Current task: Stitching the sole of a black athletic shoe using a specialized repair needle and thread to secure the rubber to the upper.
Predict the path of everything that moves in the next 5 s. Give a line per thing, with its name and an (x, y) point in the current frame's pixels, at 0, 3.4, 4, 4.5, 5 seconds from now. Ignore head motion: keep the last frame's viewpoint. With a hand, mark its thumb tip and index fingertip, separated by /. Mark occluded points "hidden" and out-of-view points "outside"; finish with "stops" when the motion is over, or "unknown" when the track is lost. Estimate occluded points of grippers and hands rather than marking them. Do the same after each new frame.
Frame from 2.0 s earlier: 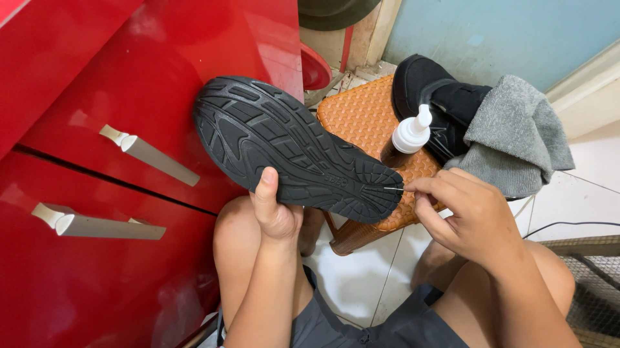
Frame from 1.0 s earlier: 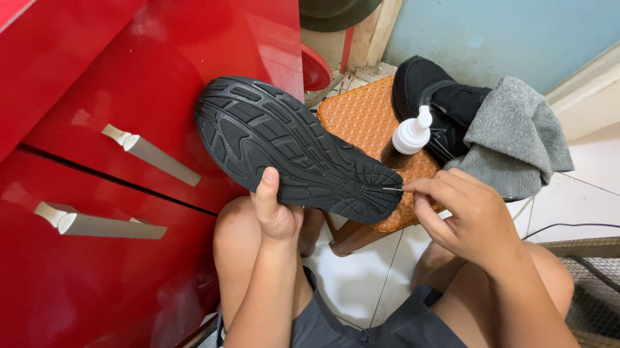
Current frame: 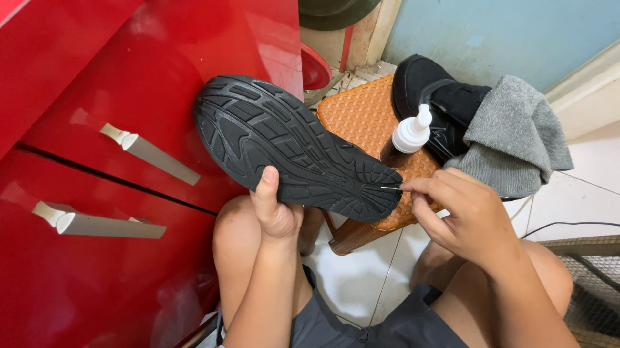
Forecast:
black athletic shoe: (291, 151) (298, 149) (297, 154) (299, 150) (302, 145)
thin metal needle tool: (398, 189) (408, 190) (409, 195) (411, 189) (413, 185)
right hand: (417, 190)/(404, 189) (383, 215)/(392, 185) (384, 218)/(394, 187) (385, 214)/(394, 184) (386, 205)/(395, 173)

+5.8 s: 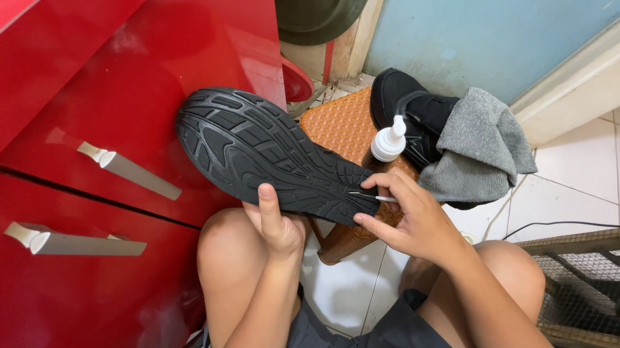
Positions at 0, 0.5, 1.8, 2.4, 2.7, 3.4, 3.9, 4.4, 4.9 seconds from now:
thin metal needle tool: (381, 198) (385, 187) (391, 193) (388, 194) (397, 195) (403, 196) (401, 198) stops
right hand: (360, 217)/(364, 185) (394, 190)/(374, 184) (390, 192)/(380, 192) (398, 200)/(388, 193) (404, 198)/(395, 190) (400, 194)/(389, 194) (399, 198)/(386, 197) (395, 197)/(383, 196) (394, 196)/(383, 197)

